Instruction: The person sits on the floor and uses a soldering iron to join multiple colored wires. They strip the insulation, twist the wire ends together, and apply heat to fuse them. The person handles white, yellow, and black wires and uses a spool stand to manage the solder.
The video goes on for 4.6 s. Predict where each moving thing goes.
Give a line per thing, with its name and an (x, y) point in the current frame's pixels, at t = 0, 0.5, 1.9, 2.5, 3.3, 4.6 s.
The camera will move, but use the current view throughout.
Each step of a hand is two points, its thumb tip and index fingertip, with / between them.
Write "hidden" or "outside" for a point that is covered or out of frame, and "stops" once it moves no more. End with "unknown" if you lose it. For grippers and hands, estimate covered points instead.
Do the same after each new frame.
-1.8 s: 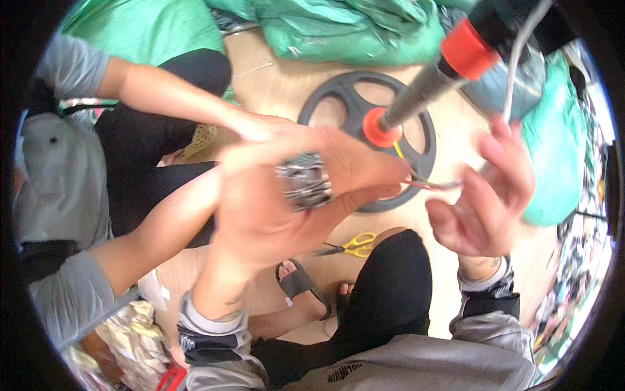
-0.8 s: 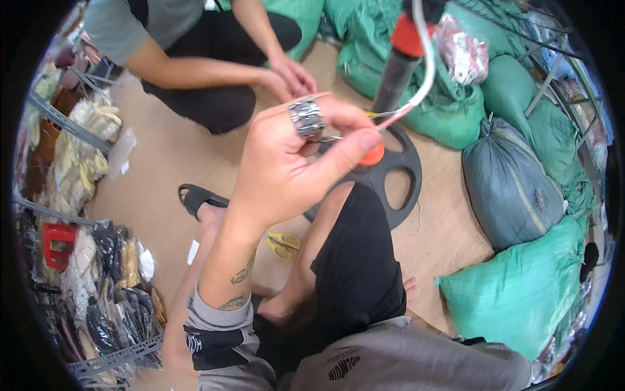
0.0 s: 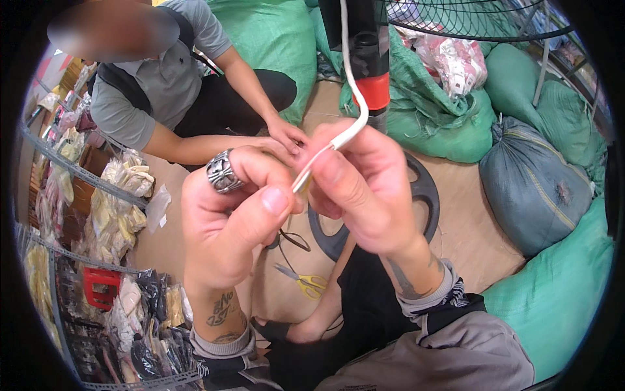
white fan cable with colored wire ends: (362, 112) (373, 124) (377, 173) (367, 163) (336, 155) (320, 169)
thin black wire: (291, 240) (251, 202) hidden (218, 265) (281, 264) (254, 261)
left hand: (277, 185)/(281, 201) (312, 198)/(283, 189) (271, 241)/(255, 217) (262, 266)/(228, 203) (286, 262)/(266, 247) (248, 255)/(233, 250)
right hand: (329, 157)/(299, 150) (363, 183)/(340, 200) (408, 242)/(380, 291) (384, 263)/(339, 261) (270, 275)/(293, 216) (266, 279)/(272, 172)

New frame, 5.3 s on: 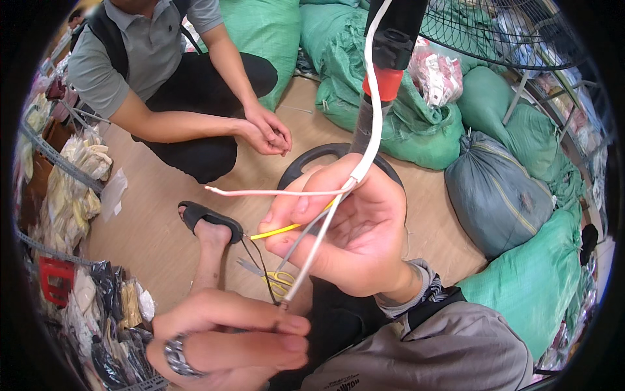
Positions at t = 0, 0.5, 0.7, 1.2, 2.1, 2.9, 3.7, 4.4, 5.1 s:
white fan cable with colored wire ends: (374, 142) (389, 141) (385, 136) (377, 128) (345, 80) (358, 79) (365, 78) (343, 79) (361, 82)
thin black wire: (262, 269) (247, 235) (248, 233) (230, 241) (259, 254) (258, 271) (237, 278) (253, 272) (273, 233)
left hand: (308, 342)/(273, 347) (339, 328)/(340, 324) (331, 323)/(337, 324) (292, 294)/(292, 298) (244, 268)/(232, 260) (244, 277)/(218, 267) (233, 302)/(212, 300) (235, 286)/(213, 288) (305, 282)/(293, 260)
right hand: (277, 244)/(300, 203) (311, 241)/(300, 208) (307, 242)/(289, 213) (447, 250)/(442, 130) (423, 187)/(419, 165) (357, 227)/(378, 203) (351, 197)/(335, 190) (464, 242)/(389, 218) (337, 269)/(355, 247)

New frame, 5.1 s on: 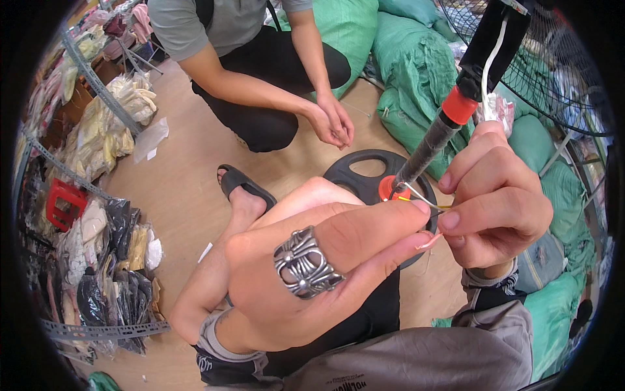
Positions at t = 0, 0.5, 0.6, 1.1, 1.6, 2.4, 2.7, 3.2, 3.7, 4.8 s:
white fan cable with colored wire ends: (485, 106) (485, 112) (483, 111) (472, 116) (478, 132) (502, 129) (507, 131) (504, 129) (508, 126) (488, 113)
thin black wire: (394, 194) (396, 206) (395, 207) (358, 229) (324, 248) (413, 247) (409, 232) (403, 211) (388, 224) (346, 225)
left hand: (396, 247)/(421, 213) (401, 254)/(452, 223) (398, 251)/(449, 226) (391, 226)/(391, 223) (380, 250)/(375, 238) (414, 277)/(383, 191) (421, 277)/(401, 208) (408, 248)/(384, 232) (378, 241)/(354, 218) (383, 243)/(383, 235)
right hand: (434, 235)/(451, 220) (442, 236)/(454, 221) (443, 237)/(455, 222) (398, 252)/(423, 221) (410, 257)/(419, 237) (418, 262)/(450, 224) (415, 263)/(450, 220) (413, 258)/(434, 230) (424, 226)/(445, 211) (411, 240)/(423, 217)

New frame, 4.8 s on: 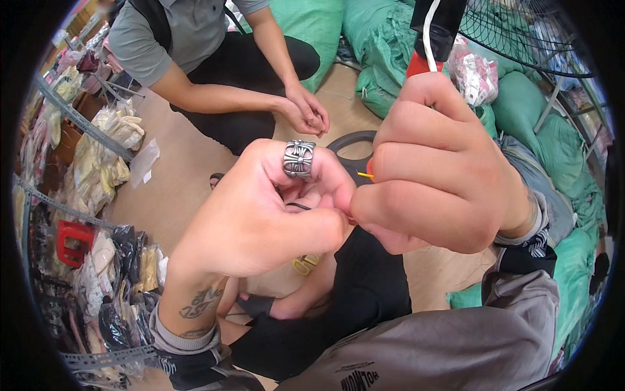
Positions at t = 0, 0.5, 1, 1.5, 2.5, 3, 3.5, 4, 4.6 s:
white fan cable with colored wire ends: (431, 61) (413, 64) (432, 58) (435, 57) (477, 77) (478, 86) (470, 88) (469, 90) (416, 54)
thin black wire: (298, 206) (263, 196) (284, 214) (281, 213) (310, 176) (329, 165) (327, 162) (331, 158) (301, 148)
left hand: (340, 219)/(338, 212) (316, 190)/(313, 187) (350, 217)/(328, 183) (354, 203)/(326, 191) (400, 345)/(400, 338) (421, 319)/(422, 314) (416, 316)/(420, 310) (409, 302)/(419, 296) (392, 244)/(404, 217)
right hand: (371, 213)/(372, 186) (369, 183)/(376, 166) (377, 187)/(393, 162) (366, 188)/(379, 167) (471, 283)/(478, 293) (490, 287)/(496, 299) (480, 283)/(489, 296) (467, 272)/(482, 299) (424, 156)/(440, 148)

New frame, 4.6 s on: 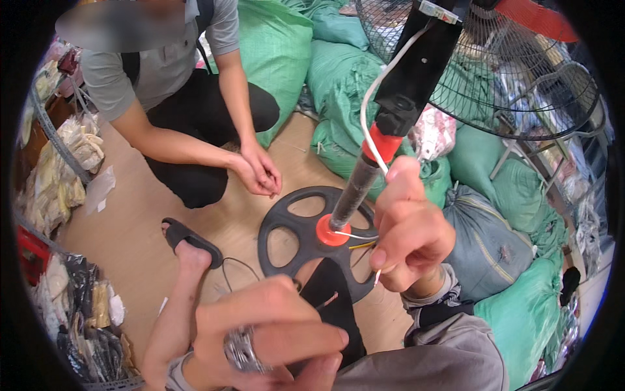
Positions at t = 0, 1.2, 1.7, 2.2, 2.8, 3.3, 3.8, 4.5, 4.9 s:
white fan cable with colored wire ends: (376, 154) (381, 167) (434, 185) (439, 188) (441, 196) (425, 203) (380, 149) (434, 188) (432, 194)
thin black wire: (246, 267) (274, 306) (269, 265) (289, 261) (272, 249) (277, 245) (222, 256) (266, 262) (290, 248)
left hand: (335, 354)/(344, 341) (319, 304)/(315, 299) outside/(346, 367) (380, 390)/(352, 357) (361, 356)/(345, 342) (352, 349)/(334, 329) (364, 287)/(346, 250) (366, 377)/(352, 352) (361, 363)/(360, 341)
right hand: (370, 267)/(387, 260) (358, 291)/(375, 276) (433, 376)/(436, 380) (435, 375)/(444, 380) (415, 359)/(422, 372) (394, 363)/(410, 367) (345, 264)/(350, 255) (414, 353)/(419, 370) (424, 356)/(425, 368)

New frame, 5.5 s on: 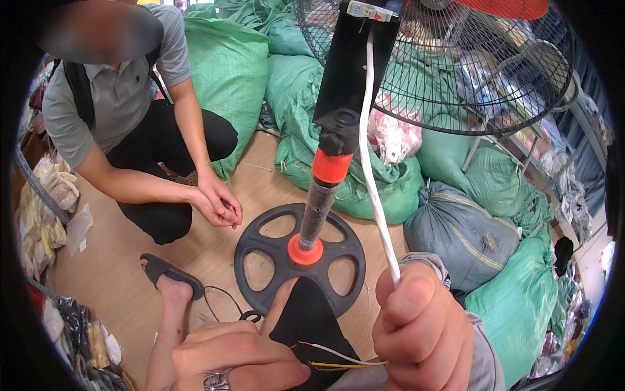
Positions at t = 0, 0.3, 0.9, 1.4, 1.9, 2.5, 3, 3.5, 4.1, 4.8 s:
white fan cable with colored wire ends: (382, 223) (386, 226) (381, 228) (358, 214) (381, 226) (337, 171) (318, 182) (316, 192) (313, 207) (328, 212)
thin black wire: (229, 296) (229, 295) (224, 299) (215, 296) (236, 292) (217, 295) (233, 327) (183, 335) (207, 322) hidden
left hand: (320, 387)/(310, 377) (315, 384)/(305, 375) (318, 386)/(298, 373) (299, 360)/(299, 359) (305, 360)/(310, 359) (308, 351)/(309, 342) (295, 322)/(258, 266) (305, 263)/(288, 248) (243, 302)/(252, 312) (271, 315)/(265, 316)
right hand: outside (382, 386)/outside (374, 384)/(378, 387) (360, 369)/(358, 374) (391, 387)/outside (346, 290)/(343, 281) (311, 281)/(309, 270) (346, 217)/(322, 205) (296, 295)/(285, 299) (289, 313)/(294, 309)

